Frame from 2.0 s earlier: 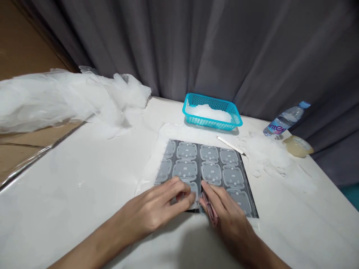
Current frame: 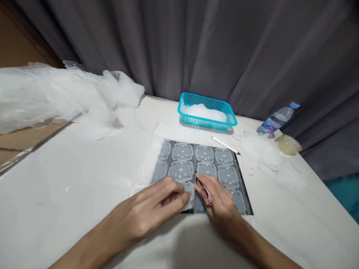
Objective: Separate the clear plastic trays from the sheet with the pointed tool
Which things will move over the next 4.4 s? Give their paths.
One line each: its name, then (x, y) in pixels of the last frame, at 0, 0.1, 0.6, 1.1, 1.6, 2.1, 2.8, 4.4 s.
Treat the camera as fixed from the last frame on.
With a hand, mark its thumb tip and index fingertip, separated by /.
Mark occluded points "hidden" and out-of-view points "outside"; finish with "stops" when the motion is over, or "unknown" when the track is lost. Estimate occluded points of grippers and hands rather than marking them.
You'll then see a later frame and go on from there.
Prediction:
pink thread snips: (204, 193) (204, 193) (204, 183) (204, 184) (207, 184) (202, 178) (204, 173) (200, 164)
left hand: (175, 200)/(188, 200) (175, 200)/(187, 200) (170, 201)/(184, 201) (169, 203)/(183, 202) (167, 204)/(180, 201) (168, 203)/(182, 203) (163, 203)/(176, 202) (153, 199)/(172, 198)
right hand: (200, 190)/(195, 175) (200, 189)/(195, 176) (198, 186)/(195, 172) (198, 186)/(192, 173) (199, 186)/(197, 172) (195, 179)/(193, 167) (197, 176)/(195, 165) (193, 165)/(192, 155)

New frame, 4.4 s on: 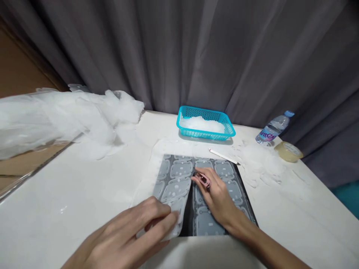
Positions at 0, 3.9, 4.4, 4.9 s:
pink thread snips: (203, 179) (203, 172) (204, 163) (211, 169)
clear plastic tray sheet with wide margin: (169, 187) hidden (153, 186) (166, 191)
right hand: (195, 181)/(194, 171) (196, 172)/(195, 168) (196, 165)/(195, 163) (204, 171)/(201, 165)

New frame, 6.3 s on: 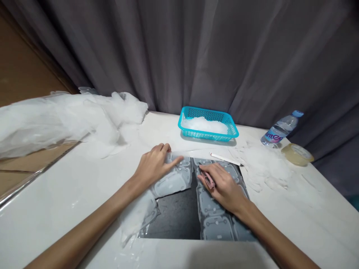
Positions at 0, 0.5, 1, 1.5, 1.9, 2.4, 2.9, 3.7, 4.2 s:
pink thread snips: (208, 179) (203, 175) (197, 176) (198, 176) (199, 174) (197, 176) (196, 174) (198, 172) (192, 165)
clear plastic tray sheet with wide margin: (159, 191) (158, 193) (157, 193) (157, 193) (157, 196) (156, 198) (157, 196) (155, 196) (153, 194)
left hand: (182, 157)/(170, 154) (179, 153)/(171, 157) (179, 149)/(171, 156) (180, 153)/(173, 155) (180, 151)/(176, 162) (183, 163)/(181, 167) (184, 162)/(179, 166) (183, 162)/(176, 165) (182, 162)/(176, 165)
right hand: (202, 178)/(199, 172) (196, 176)/(195, 170) (194, 176)/(190, 167) (195, 175)/(190, 168) (193, 176)/(190, 163) (193, 176)/(190, 163) (193, 175)/(188, 162) (191, 172)/(189, 160) (189, 165)/(187, 154)

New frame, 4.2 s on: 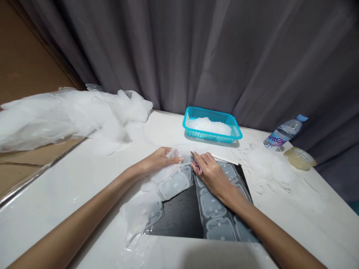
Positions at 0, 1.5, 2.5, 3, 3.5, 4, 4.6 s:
pink thread snips: (196, 164) (197, 165) (193, 154) (195, 154) (197, 154) (205, 149) (240, 145)
clear plastic tray sheet with wide margin: (158, 191) (158, 190) (158, 190) (158, 190) (137, 170) (95, 155) (101, 161)
left hand: (187, 161)/(180, 163) (185, 159)/(182, 162) (186, 160)/(182, 162) (184, 162)/(180, 163) (157, 138)/(148, 143) (108, 120)/(90, 123) (183, 152)/(180, 148)
right hand: (193, 164)/(191, 153) (194, 165)/(193, 153) (196, 155)/(189, 145) (193, 154)/(190, 145) (194, 152)/(192, 144) (206, 144)/(203, 147) (240, 147)/(239, 145)

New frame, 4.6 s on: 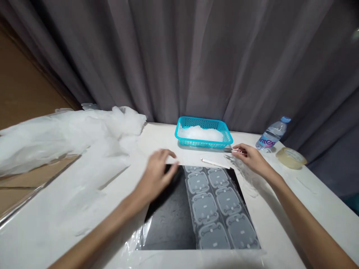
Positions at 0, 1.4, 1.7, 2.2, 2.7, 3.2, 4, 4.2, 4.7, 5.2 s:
pink thread snips: (234, 150) (220, 159) (224, 160) stops
white pen-shaped craft knife: (216, 164) (216, 164) (218, 176) (240, 171) (253, 187) (255, 195) (252, 207) (247, 207) (257, 150) (256, 157)
clear plastic tray sheet: (217, 203) (211, 206) (207, 205) (208, 204) (205, 207) (206, 209) stops
small clear plastic tray: hidden hidden hidden (213, 175) (213, 175) (213, 175) (213, 175) (212, 175) (220, 148) hidden
left hand: (176, 163)/(174, 159) outside/(229, 212) outside/(229, 223) (215, 233)/(219, 218) (215, 193)/(212, 170) (215, 195)/(213, 172) (217, 195)/(213, 171) (218, 195)/(210, 166) (218, 197)/(206, 162) (210, 167)/(208, 165)
right hand: (233, 153)/(232, 151) (218, 164)/(220, 163) (216, 183)/(220, 179) (227, 172)/(229, 173) (220, 184)/(220, 182) (219, 188)/(220, 188) (222, 190)/(216, 187) (218, 188)/(214, 185) (231, 141)/(229, 147) (220, 155)/(214, 157)

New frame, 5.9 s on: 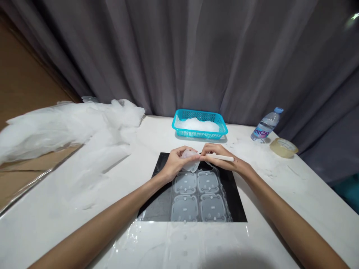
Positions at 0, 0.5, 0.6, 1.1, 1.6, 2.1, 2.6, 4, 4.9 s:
white pen-shaped craft knife: (218, 157) (217, 159) (219, 156) (223, 151) (220, 156) (218, 158) (218, 158) (239, 163) (273, 141)
left hand: (200, 156)/(196, 155) (196, 152)/(192, 156) (195, 151)/(192, 156) (199, 152)/(196, 154) (204, 166)/(198, 157) (202, 163)/(197, 160) (200, 162)/(195, 159) (197, 159)/(194, 157) (190, 180)/(192, 159)
right hand: (199, 157)/(204, 162) (202, 159)/(207, 161) (203, 158)/(208, 161) (206, 151)/(203, 153) (201, 159)/(206, 163) (201, 160)/(207, 164) (203, 159)/(209, 162) (201, 157)/(202, 154) (257, 136)/(267, 142)

